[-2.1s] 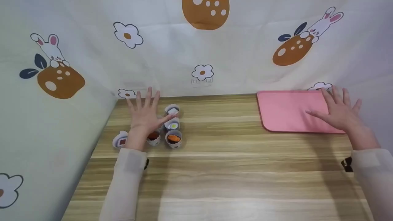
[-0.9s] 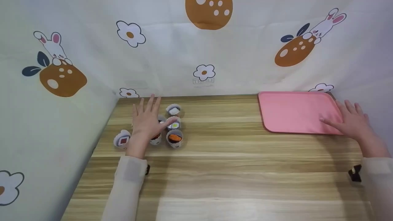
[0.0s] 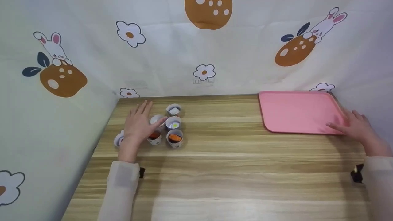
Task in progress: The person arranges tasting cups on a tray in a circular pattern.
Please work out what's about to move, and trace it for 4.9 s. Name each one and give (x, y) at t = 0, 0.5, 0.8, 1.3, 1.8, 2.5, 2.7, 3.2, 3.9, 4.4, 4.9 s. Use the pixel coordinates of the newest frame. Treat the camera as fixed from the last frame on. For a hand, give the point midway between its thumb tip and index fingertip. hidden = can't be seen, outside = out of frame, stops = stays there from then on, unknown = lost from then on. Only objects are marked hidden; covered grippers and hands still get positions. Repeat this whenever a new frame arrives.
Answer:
pink tray: (302, 112) (302, 112) (298, 112) (288, 116) (278, 118) (264, 119) (259, 120) (248, 122) (243, 124) stops
paper cup with red-centered square sushi: (119, 139) (119, 139) (119, 139) (119, 139) (119, 139) (119, 139) (119, 139) (119, 139) (119, 139) (127, 136) (127, 137)
left hand: (156, 111) (148, 115) (142, 118) unknown
right hand: (335, 117) (330, 128) (328, 129) (317, 130) (306, 134) (291, 134) (286, 134) (276, 138) (272, 141) (273, 142) (272, 127)

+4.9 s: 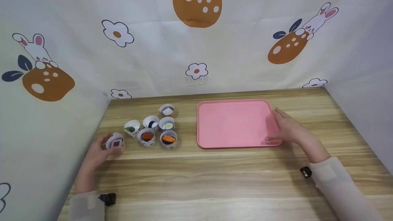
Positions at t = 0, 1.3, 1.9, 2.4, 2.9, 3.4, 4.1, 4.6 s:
paper cup with red-centered square sushi: (116, 143) (117, 143) (118, 143) (117, 141) (119, 138) (123, 134) (131, 126) (140, 121)
left hand: (113, 141) (113, 145) (113, 144) (112, 143) (114, 140) (119, 134) (127, 127) (136, 121)

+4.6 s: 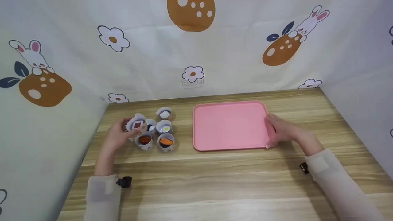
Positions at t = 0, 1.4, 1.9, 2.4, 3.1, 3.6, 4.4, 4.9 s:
paper cup with red-centered square sushi: (137, 125) (172, 116) (182, 114) (191, 112) (202, 109) (209, 107) (221, 105) (224, 104)
left hand: (133, 125) (169, 117) (180, 115) (189, 113) (201, 111) (207, 109) (218, 106) (222, 105)

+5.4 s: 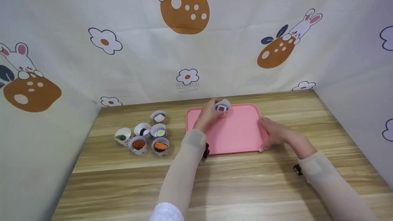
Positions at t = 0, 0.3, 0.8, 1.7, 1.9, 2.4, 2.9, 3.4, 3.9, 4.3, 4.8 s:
left hand: (220, 109) (220, 109) (219, 108) (218, 105) (217, 104) (215, 104) (214, 104) (216, 105) (215, 106) (211, 109) (205, 112)

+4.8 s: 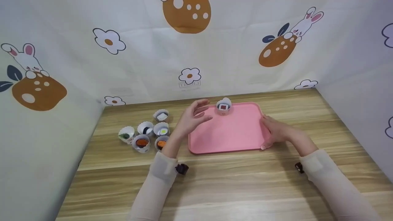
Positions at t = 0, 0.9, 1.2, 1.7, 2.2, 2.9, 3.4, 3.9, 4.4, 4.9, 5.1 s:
paper cup with orange-topped sushi: (161, 144) (161, 144) (161, 144) (161, 144) (161, 144) (161, 144) (161, 144) (166, 146) (169, 146) stops
left hand: (207, 110) (189, 117) (180, 121) (166, 128) (157, 136) (154, 141) (156, 141) (160, 144) (164, 145) (168, 147) (169, 149)

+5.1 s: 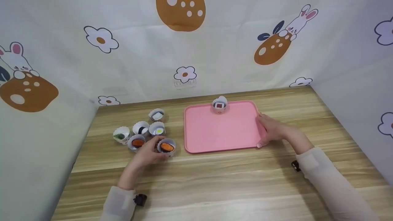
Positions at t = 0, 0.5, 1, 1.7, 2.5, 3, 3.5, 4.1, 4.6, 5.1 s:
paper cup with orange-topped sushi: (166, 147) (167, 147) (170, 143) (179, 139) (193, 134) (198, 134) (203, 131) (209, 129) (215, 124) (225, 119)
left hand: (165, 149) (166, 147) (168, 143) (178, 139) (192, 134) (197, 134) (202, 132) (208, 129) (214, 125) (224, 119)

